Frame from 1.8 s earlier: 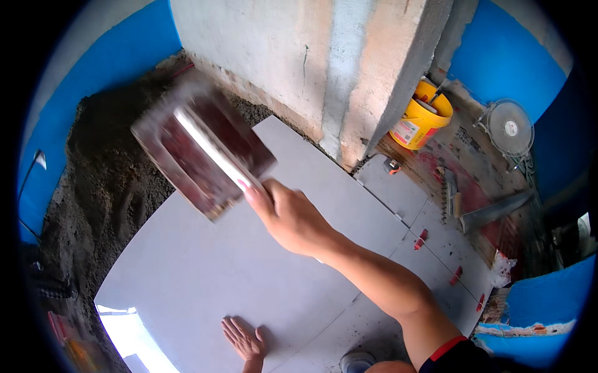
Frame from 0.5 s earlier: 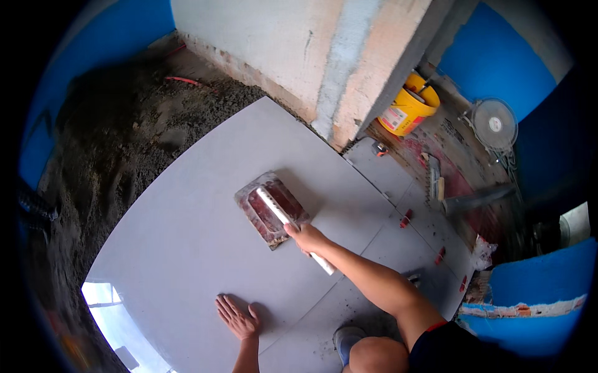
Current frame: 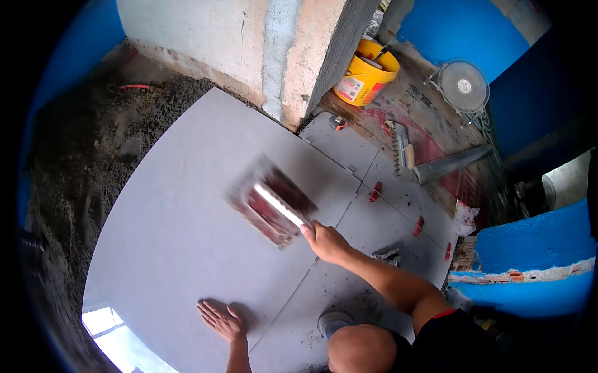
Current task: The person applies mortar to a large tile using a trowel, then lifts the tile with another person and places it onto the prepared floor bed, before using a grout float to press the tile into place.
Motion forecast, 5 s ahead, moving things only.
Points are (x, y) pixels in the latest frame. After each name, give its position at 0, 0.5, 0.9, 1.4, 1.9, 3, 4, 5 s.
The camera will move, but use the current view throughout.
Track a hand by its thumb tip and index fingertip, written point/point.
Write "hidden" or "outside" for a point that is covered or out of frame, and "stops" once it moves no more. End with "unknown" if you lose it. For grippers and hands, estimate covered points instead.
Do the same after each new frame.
red rubber grout float with white handle: (275, 203) (280, 180) (243, 153) (254, 161) (223, 160) (238, 226) (232, 237) (126, 321)
right hand: (303, 223)/(310, 230) (320, 218)/(327, 225) (285, 183)/(296, 201) (268, 172)/(284, 194) (230, 160)/(243, 174) (256, 238)/(274, 244) (250, 243)/(269, 246) (139, 329)/(150, 331)

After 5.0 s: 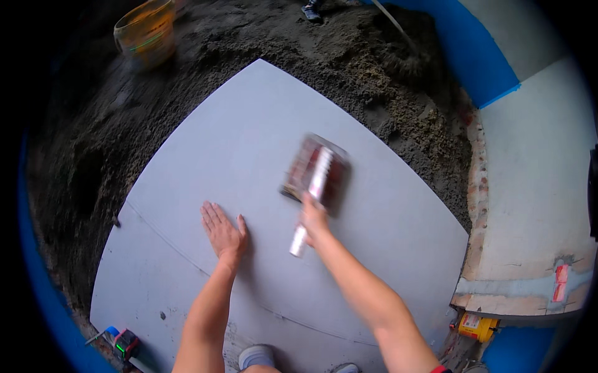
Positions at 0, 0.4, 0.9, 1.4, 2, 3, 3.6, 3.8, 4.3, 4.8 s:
red rubber grout float with white handle: (317, 175) (261, 28) (304, 104) (282, 128) (264, 84) (203, 187) (192, 194) (167, 173) (258, 128) (264, 114)
left hand: (239, 218)/(213, 205) (236, 224)/(210, 211) (242, 223)/(216, 209) (244, 224)/(217, 210) (278, 253)/(264, 226) (285, 270)/(282, 243) (281, 269)/(276, 254) (282, 267)/(279, 244) (284, 263)/(279, 236) (282, 263)/(278, 235)
right hand: (311, 195)/(304, 208) (314, 66)/(298, 103) (334, 108)/(332, 135) (298, 140)/(304, 162) (299, 95)/(300, 122) (222, 193)/(235, 206) (211, 204)/(227, 214) (205, 175)/(217, 201) (274, 130)/(278, 153) (286, 147)/(289, 165)

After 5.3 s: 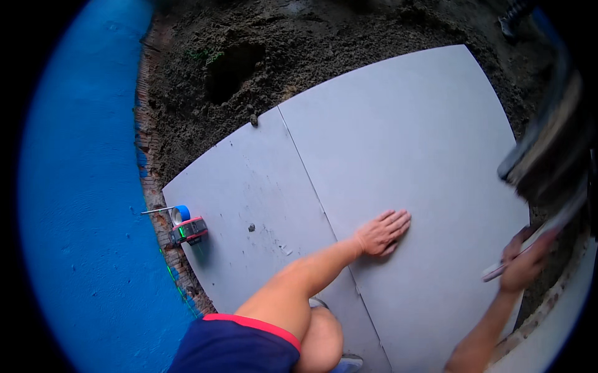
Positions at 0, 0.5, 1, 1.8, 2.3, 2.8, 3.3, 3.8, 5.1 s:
red rubber grout float with white handle: (551, 154) (461, 263) (435, 332) (450, 336) (439, 341) outside outside (433, 362) (473, 346)
left hand: (394, 244)/(407, 220) (386, 236)/(393, 210) (364, 243)/(385, 217) (328, 331)/(353, 324) (407, 302)/(426, 292) (404, 301)/(422, 288) unknown
right hand: (537, 232)/(517, 234) (475, 298)/(453, 309) (425, 349)/(411, 354) (441, 347)/(422, 351) (422, 350)/(411, 344) outside outside (417, 371)/(403, 371) (464, 353)/(450, 354)

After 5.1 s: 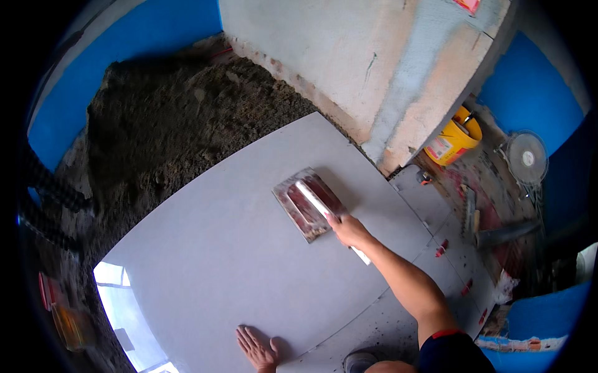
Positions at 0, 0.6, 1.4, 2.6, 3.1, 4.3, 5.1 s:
red rubber grout float with white handle: (312, 205) (298, 168) (318, 185) (369, 213) (370, 253) (267, 86) (293, 266)
left hand: (272, 341)/(244, 329) (273, 343)/(245, 332) (266, 341)/(242, 331) (264, 340)/(240, 329) (268, 336)/(242, 325) (278, 333)/(240, 308) (218, 356)/(195, 342)
right hand: (325, 215)/(336, 233) (315, 171)/(323, 186) (373, 246)/(372, 256) (405, 252)/(400, 269) (389, 275)/(392, 288) (308, 147)/(313, 164) (321, 271)/(336, 287)

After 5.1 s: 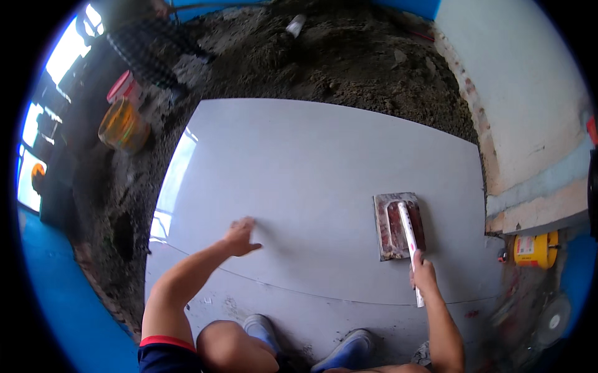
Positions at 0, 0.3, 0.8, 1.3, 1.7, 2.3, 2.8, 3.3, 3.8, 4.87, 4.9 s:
red rubber grout float with white handle: (401, 229) (433, 98) (366, 134) (351, 137) (356, 48) (357, 95) (325, 104) (277, 140) (269, 214) (373, 243) (364, 235)
left hand: (261, 245)/(250, 220) (233, 247)/(210, 233) (233, 245)/(211, 232) (233, 244)/(212, 231) (232, 246)/(212, 233) (230, 242)/(210, 232) stops
right hand: (418, 249)/(411, 269) (481, 165)/(464, 189) (391, 138)/(391, 161) (367, 141)/(371, 162) (376, 102)/(376, 121) (375, 157)/(375, 176) (360, 165)/(353, 187) (330, 178)/(329, 204) (306, 222)/(321, 250) (392, 256)/(401, 272) (391, 254)/(399, 270)

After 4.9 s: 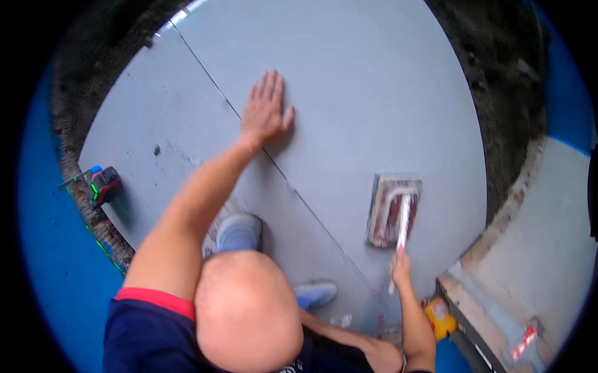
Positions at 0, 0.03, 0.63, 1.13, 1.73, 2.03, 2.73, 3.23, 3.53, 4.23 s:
red rubber grout float with white handle: (395, 214) (395, 201) (516, 140) (379, 132) (511, 85) (407, 75) outside outside outside outside
left hand: (283, 98)/(271, 69) (282, 98)/(270, 69) (287, 102)/(273, 72) (253, 47)/(218, 41) (224, 43)/(189, 46) (221, 50)/(191, 54) (208, 58)/(180, 69) (214, 56)/(184, 65) (220, 52)/(186, 63) (226, 45)/(190, 58)
right hand: (401, 240)/(393, 254) (402, 237)/(394, 252) (487, 182)/(471, 172) (387, 164)/(375, 184) (487, 108)/(465, 114) (412, 93)/(398, 114) (485, 16)/(475, 28) (410, 2)/(410, 18) outside (322, 7)/(331, 21)

